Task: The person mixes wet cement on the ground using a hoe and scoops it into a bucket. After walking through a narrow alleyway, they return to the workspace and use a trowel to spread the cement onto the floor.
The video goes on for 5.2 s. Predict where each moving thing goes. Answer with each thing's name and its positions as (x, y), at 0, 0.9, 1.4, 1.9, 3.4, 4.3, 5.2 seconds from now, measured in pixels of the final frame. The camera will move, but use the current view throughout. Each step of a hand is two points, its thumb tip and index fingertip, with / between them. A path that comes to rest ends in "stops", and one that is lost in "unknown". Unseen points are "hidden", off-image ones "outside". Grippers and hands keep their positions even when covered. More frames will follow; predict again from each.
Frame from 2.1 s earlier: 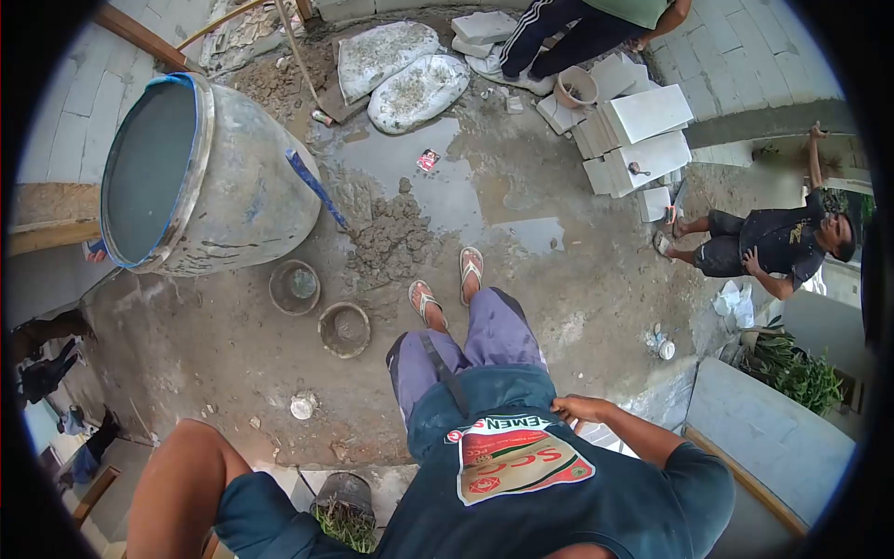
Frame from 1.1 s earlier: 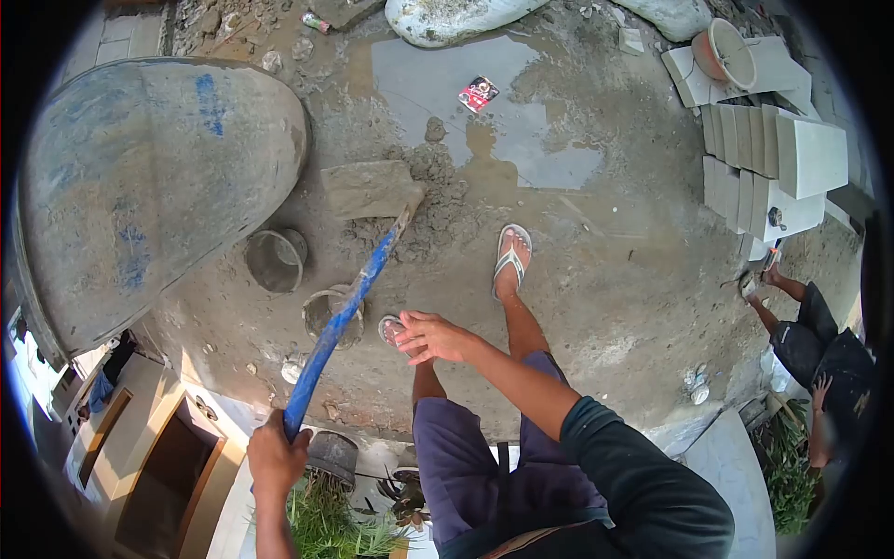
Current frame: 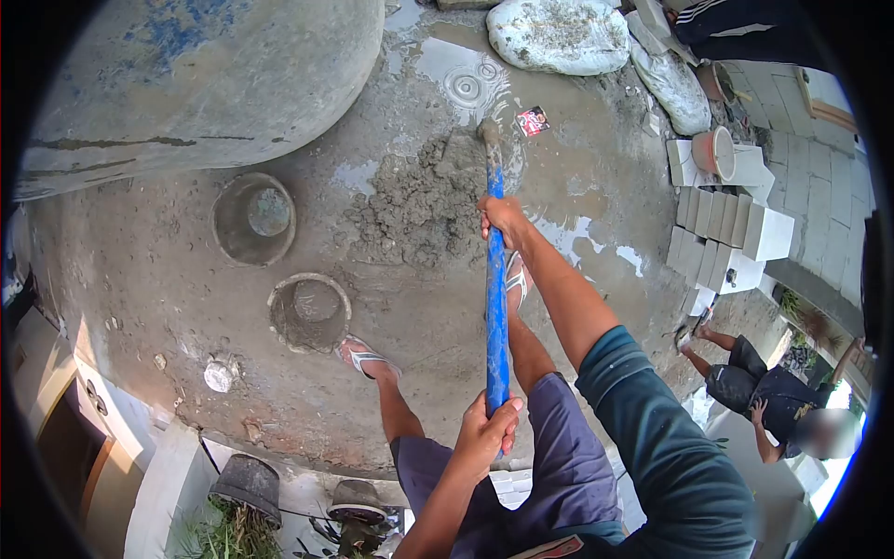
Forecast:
hoe with blue handle: (496, 252) (415, 420) (336, 392) (378, 359) (453, 392) (370, 368) (605, 242)
left hand: (521, 398)/(514, 396) outside (378, 531)/(364, 515) (381, 517)/(369, 507) (456, 555)/(444, 537) (364, 517)/(351, 513) (585, 360)/(564, 354)
right hand: (477, 198)/(482, 205) (410, 327)/(420, 336) (311, 419)/(314, 418) (338, 422)/(340, 421) (452, 322)/(457, 329) (336, 441)/(338, 427) (603, 201)/(602, 206)

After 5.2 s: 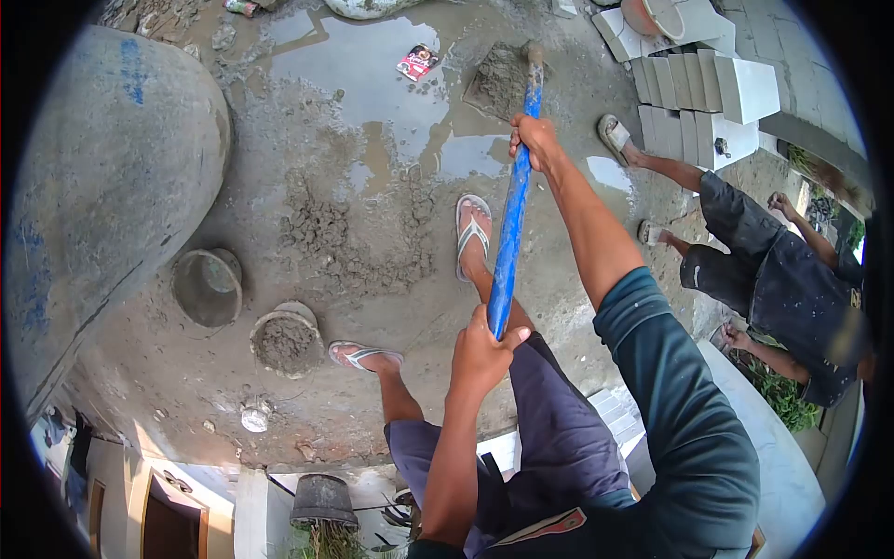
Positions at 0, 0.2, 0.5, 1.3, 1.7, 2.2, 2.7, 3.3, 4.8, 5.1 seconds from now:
hoe with blue handle: (521, 170) (484, 220) (437, 292) (289, 282) (331, 349) (362, 422) (332, 408) (407, 401) (391, 402) (383, 441)
left hand: (526, 329)/(499, 327) (498, 377)/(471, 378) (444, 447)/(418, 444) (376, 406)/(381, 406) (410, 472)/(421, 475) (367, 557)/(380, 538) (393, 511)/(389, 505) (385, 532)/(373, 523) (381, 508)/(358, 498) (380, 558)/(353, 535)
right hand: (512, 118)/(513, 124) (475, 155)/(475, 161) (438, 228)/(436, 235) (271, 218)/(276, 224) (322, 288)/(326, 295) (376, 325)/(387, 328) (321, 456)/(323, 449) (385, 418)/(391, 420) (402, 328)/(403, 335) (391, 360)/(396, 366)

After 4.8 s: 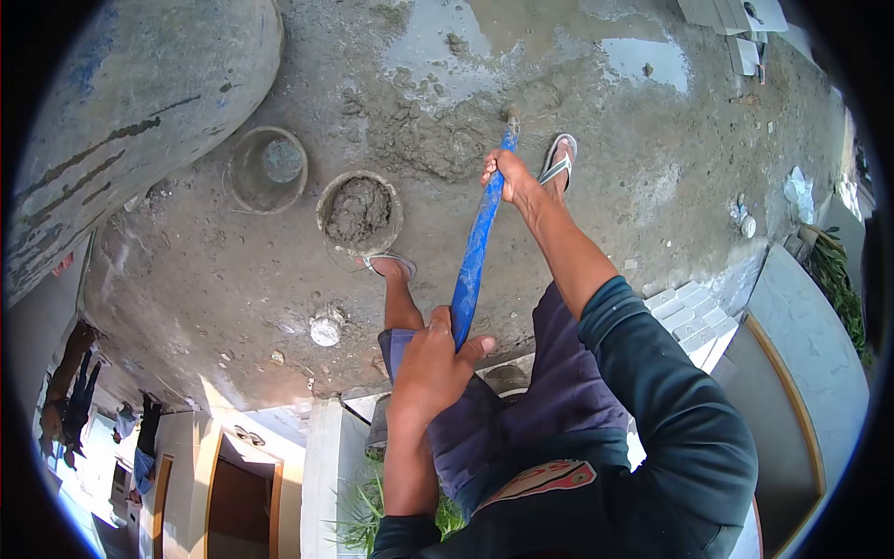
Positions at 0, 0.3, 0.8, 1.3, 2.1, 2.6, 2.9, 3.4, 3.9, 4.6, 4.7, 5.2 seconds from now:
hoe with blue handle: (489, 207) (486, 238) (390, 300) (430, 277) (524, 135) (357, 147) (357, 127) (433, 173) (458, 149) (462, 157) (461, 158) (462, 169)
small cement-crusted bucket: (359, 212) (359, 212) (359, 212) (359, 212) (359, 212) (359, 212) (359, 212) (359, 212) (343, 224) (293, 275) stops
larger gray bucket with wire handle: (267, 169) (267, 169) (267, 169) (267, 169) (267, 169) (267, 169) (267, 169) (267, 169) (267, 169) (267, 169) (267, 169) (303, 199)
left hand: (488, 336)/(454, 328) (488, 422)/(445, 390) (396, 454)/(387, 452) (417, 460)/(399, 456) (488, 280)/(464, 271) (421, 339)/(405, 334) (462, 260)/(459, 273) (516, 314)/(545, 318) (325, 246)/(330, 254) (275, 274)/(256, 287) (253, 234)/(223, 248) (279, 239)/(283, 231)
right hand: (489, 152)/(491, 156) (483, 170)/(490, 173) (358, 328)/(366, 323) (402, 300)/(409, 293) (532, 91)/(536, 94) (349, 134)/(353, 138) (342, 98)/(349, 105) (424, 144)/(428, 149) (423, 139)/(429, 142) (417, 135)/(424, 139) (415, 136)/(421, 140) (408, 137)/(419, 140)

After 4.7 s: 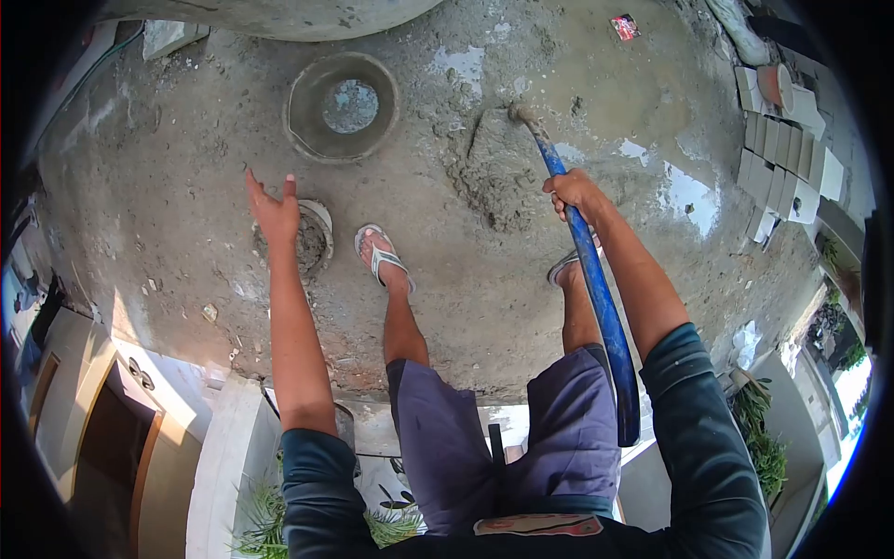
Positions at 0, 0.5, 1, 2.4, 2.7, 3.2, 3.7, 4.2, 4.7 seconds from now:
hoe with blue handle: (578, 231) (568, 237) (575, 247) (627, 209) (637, 191) (564, 230) (552, 203) (586, 281) (568, 371)
larger gray bucket with wire handle: (342, 108) (376, 167) (411, 208) stops
left hand: (295, 173)/(244, 167) (339, 200)/(346, 193) (488, 336)/(475, 306) (538, 387)/(522, 372) (612, 326)/(590, 327) (552, 421)/(531, 411) (618, 364)/(609, 376) (631, 409)/(623, 412) outside/(499, 530)
right hand: (545, 182)/(550, 190) (536, 178)/(546, 188) (559, 170)/(559, 179) (629, 173)/(627, 180) (633, 133)/(631, 144) (552, 220)/(558, 223) (525, 163)/(532, 179) (554, 228)/(554, 237) (564, 298)/(569, 306)

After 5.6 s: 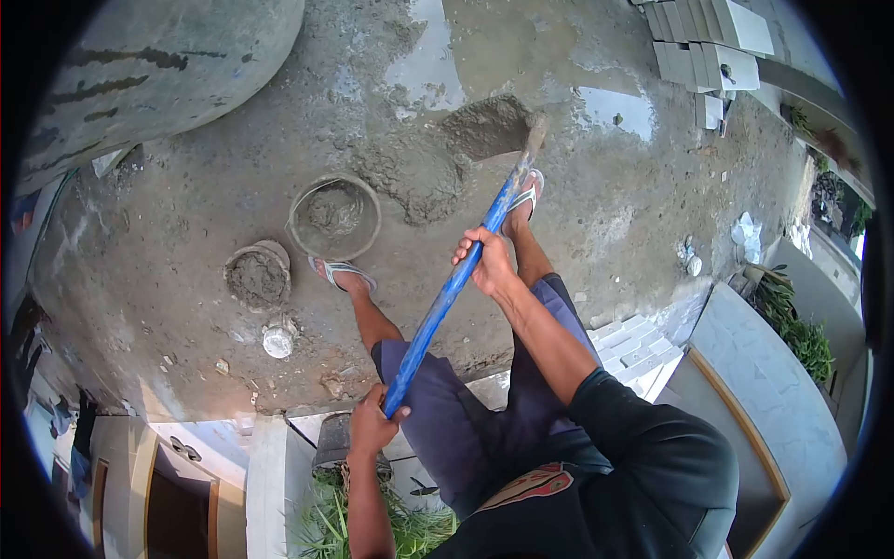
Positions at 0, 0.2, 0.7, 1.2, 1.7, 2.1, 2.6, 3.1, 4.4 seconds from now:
hoe with blue handle: (486, 235) (559, 185) (468, 236) (480, 257) (611, 261) (565, 250) (472, 248) (474, 277) (375, 139)
left hand: (409, 408)/(392, 394) (528, 300)/(505, 287) (410, 358)/(389, 348) (371, 383)/(351, 373) (584, 306)/(570, 296) (529, 322)/(509, 311) (433, 346)/(405, 324) (477, 443)/(430, 415) (459, 257)/(449, 262)
right hand: (467, 228)/(472, 231) (564, 144)/(565, 147) (476, 200)/(474, 205) (473, 249)/(474, 253) (619, 242)/(619, 244) (569, 226)/(573, 229) (475, 213)/(478, 215) (463, 220)/(474, 229) (348, 104)/(353, 106)

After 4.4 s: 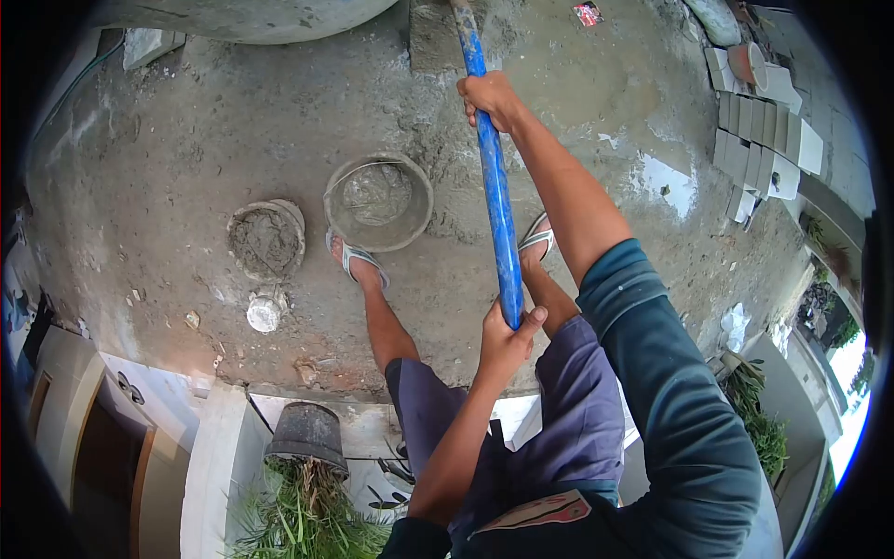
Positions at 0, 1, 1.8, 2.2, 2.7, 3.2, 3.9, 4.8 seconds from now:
hoe with blue handle: (489, 140) (533, 288) (392, 325) (526, 241) (551, 129) (505, 238) (444, 169) (502, 262)
larger gray bucket with wire handle: (379, 201) (379, 201) (379, 201) (379, 201) (379, 201) (379, 201) (378, 202) (313, 143)
left hand: (546, 302)/(525, 300) (613, 444)/(602, 437) (306, 451)/(303, 442) (426, 442)/(411, 425) (570, 279)/(547, 279) (531, 409)/(513, 408) (361, 201)/(343, 200) (374, 216)/(336, 183)
right hand: (460, 86)/(465, 91) (503, 230)/(505, 233) (347, 358)/(353, 353) (512, 234)/(520, 234) (534, 71)/(538, 84) (489, 219)/(495, 225) (417, 117)/(423, 128) (488, 252)/(493, 256)

